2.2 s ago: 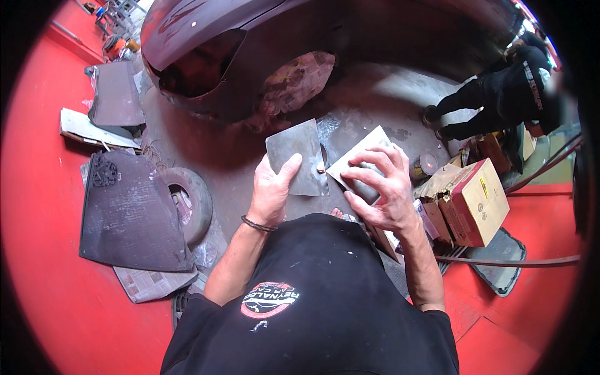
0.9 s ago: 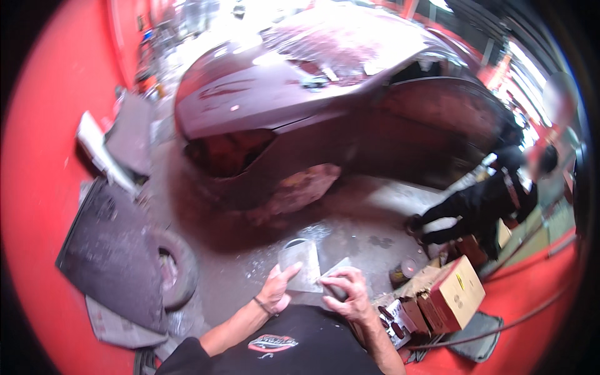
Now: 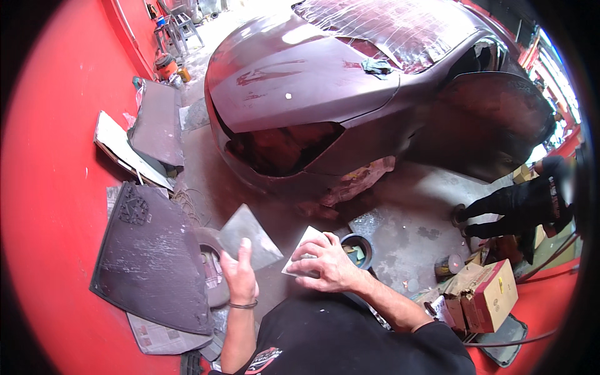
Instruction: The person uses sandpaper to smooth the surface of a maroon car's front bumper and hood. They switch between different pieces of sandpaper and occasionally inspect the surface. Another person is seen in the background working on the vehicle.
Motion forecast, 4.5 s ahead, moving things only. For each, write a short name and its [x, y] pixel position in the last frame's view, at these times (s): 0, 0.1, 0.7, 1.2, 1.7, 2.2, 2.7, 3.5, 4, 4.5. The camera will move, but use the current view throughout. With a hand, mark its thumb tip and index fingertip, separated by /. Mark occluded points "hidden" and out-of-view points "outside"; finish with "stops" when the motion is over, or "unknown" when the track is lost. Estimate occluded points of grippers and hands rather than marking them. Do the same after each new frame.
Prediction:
grey metal putty spreader: [249, 236] [236, 223] [242, 180] [282, 137] [292, 117] [271, 120] [272, 106] [282, 123] [280, 117] [277, 123]
grey metal putty spreader: [306, 253] [297, 243] [292, 173] [295, 151] [290, 138] [314, 142] [288, 134] [325, 144] [294, 138] [286, 127]
left hand: [247, 242]/[241, 234] [234, 227]/[227, 217] [239, 176]/[237, 173] [278, 139]/[282, 142] [288, 115]/[296, 114] [268, 118]/[275, 115] [270, 104]/[275, 98] [278, 123]/[286, 121] [276, 117]/[282, 111] [272, 120]/[283, 121]
right hand: [302, 281]/[293, 270] [294, 269]/[285, 256] [286, 198]/[278, 180] [273, 159]/[278, 146] [263, 150]/[273, 135] [292, 153]/[297, 139] [266, 144]/[269, 133] [301, 153]/[308, 140] [273, 148]/[276, 136] [264, 141]/[270, 124]

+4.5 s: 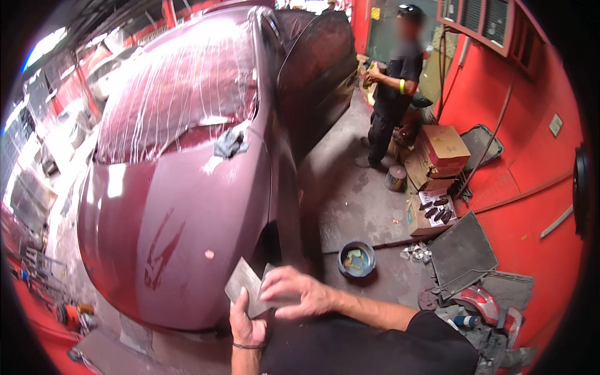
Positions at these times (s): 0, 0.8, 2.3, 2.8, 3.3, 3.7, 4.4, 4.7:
grey metal putty spreader: [247, 287] [255, 290] [248, 278] [242, 282] [248, 280] [249, 278] [264, 295] [222, 337]
grey metal putty spreader: [277, 286] [289, 271] [279, 285] [306, 264] [291, 286] [283, 295] [285, 269] [299, 273]
left hand: [244, 291]/[245, 278] [255, 289]/[250, 280] [248, 282]/[250, 273] [241, 286]/[238, 275] [246, 283]/[240, 272] [249, 283]/[248, 273] [258, 293]/[255, 283] [216, 340]/[215, 331]
right hand: [283, 314]/[267, 301] [300, 295]/[289, 290] [283, 315]/[269, 303] [301, 287]/[293, 274] [285, 310]/[276, 302] [289, 323]/[275, 310] [311, 290]/[291, 291] [312, 266]/[291, 266]

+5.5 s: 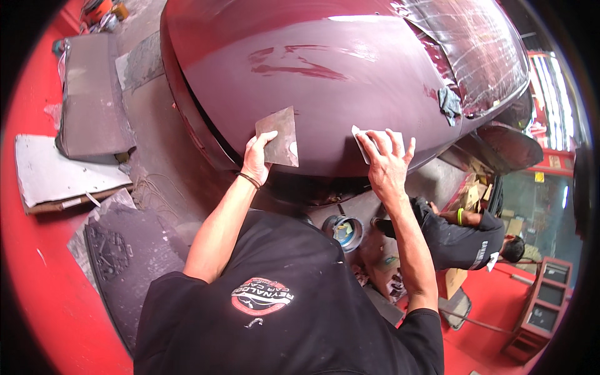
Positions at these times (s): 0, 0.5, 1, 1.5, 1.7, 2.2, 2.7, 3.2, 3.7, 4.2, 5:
grey metal putty spreader: [278, 136] [273, 135] [271, 134] [271, 134] [272, 134] [273, 134] [326, 135] [321, 129] [278, 130] [310, 122] [346, 111]
grey metal putty spreader: [378, 146] [372, 140] [369, 132] [371, 137] [369, 140] [372, 133] [356, 175] [362, 165] [377, 145] [347, 161] [379, 159]
left hand: [271, 132]/[277, 131] [268, 132]/[273, 130] [266, 130]/[271, 129] [266, 132]/[272, 130] [267, 132]/[272, 130] [267, 131]/[272, 129] [323, 128]/[329, 120] [317, 126]/[315, 118] [272, 127]/[276, 123] [304, 119]/[314, 115] [342, 105]/[342, 94]
right hand: [374, 154]/[361, 136] [369, 149]/[355, 134] [363, 138]/[350, 125] [367, 143]/[353, 129] [363, 151]/[349, 135] [371, 139]/[355, 123] [350, 189]/[349, 170] [357, 183]/[351, 168] [376, 159]/[363, 141] [345, 174]/[343, 150] [373, 167]/[379, 150]

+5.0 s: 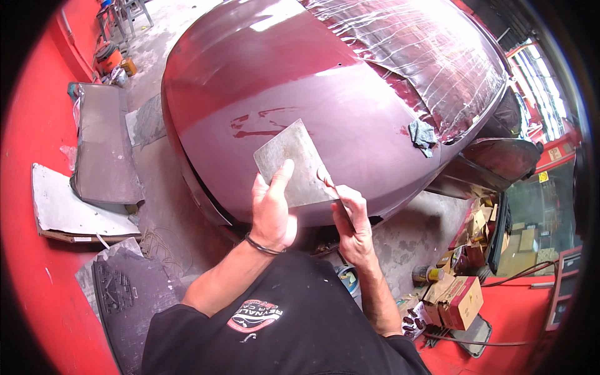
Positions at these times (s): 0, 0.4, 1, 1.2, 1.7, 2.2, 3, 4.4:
grey metal putty spreader: [293, 166] [253, 173] [289, 180] [292, 183] [245, 166] [288, 197] [268, 187] [268, 186]
grey metal putty spreader: [339, 204] [413, 204] [404, 205] [384, 218] [384, 228] [340, 219] [346, 202] [345, 182]
left hand: [288, 162]/[290, 152] [233, 169]/[258, 170] [279, 176]/[288, 169] [285, 179]/[294, 170] [236, 166]/[246, 157] [288, 196]/[293, 188] [262, 183]/[266, 180] [263, 184]/[267, 181]
right hand: [337, 212]/[336, 195] [403, 215]/[409, 210] [394, 217]/[421, 194] [375, 222]/[392, 215] [406, 235]/[392, 210] [327, 241]/[330, 217] [332, 212]/[333, 199] [330, 193]/[333, 179]

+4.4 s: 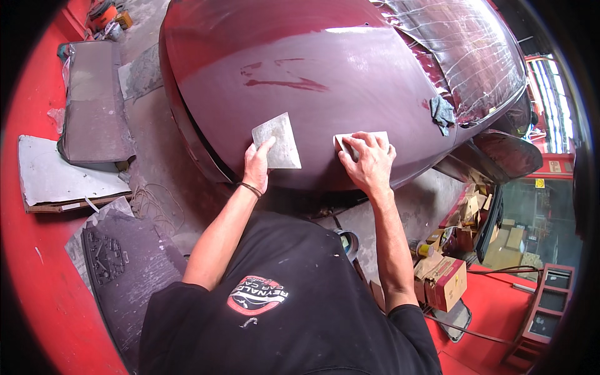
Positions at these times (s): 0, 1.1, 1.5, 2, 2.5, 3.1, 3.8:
grey metal putty spreader: [362, 146] [364, 152] [358, 147] [360, 151] [356, 171] [356, 148] [360, 150]
right hand: [345, 156]/[349, 142] [347, 160]/[346, 147] [341, 151]/[338, 139] [342, 158]/[340, 147] [341, 177]/[339, 166] [337, 159]/[336, 147] [344, 161]/[351, 146]

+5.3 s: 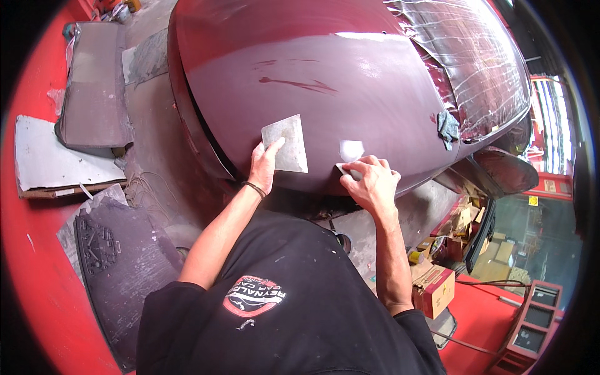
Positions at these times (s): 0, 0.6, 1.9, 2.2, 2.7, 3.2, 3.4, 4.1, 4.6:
grey metal putty spreader: [286, 144] [285, 144] [282, 145] [287, 147] [306, 188] [338, 268] [342, 287] [335, 289] [228, 272]
grey metal putty spreader: [360, 172] [365, 169] [362, 153] [360, 184] [316, 229] [362, 279] [354, 298] [351, 317] [297, 314]
left hand: [281, 139]/[285, 136] [281, 140]/[286, 137] [277, 140]/[282, 138] [280, 143]/[285, 140] [306, 187]/[315, 183] [339, 270]/[338, 255] [342, 292]/[335, 273] [337, 292]/[338, 280] [218, 274]/[246, 278]
right hand: [347, 177]/[350, 165] [348, 178]/[351, 164] [344, 157]/[348, 144] [343, 194]/[346, 178] [300, 255]/[306, 228] [349, 289]/[357, 277] [342, 309]/[346, 299] [336, 331]/[347, 322] [296, 330]/[293, 324]

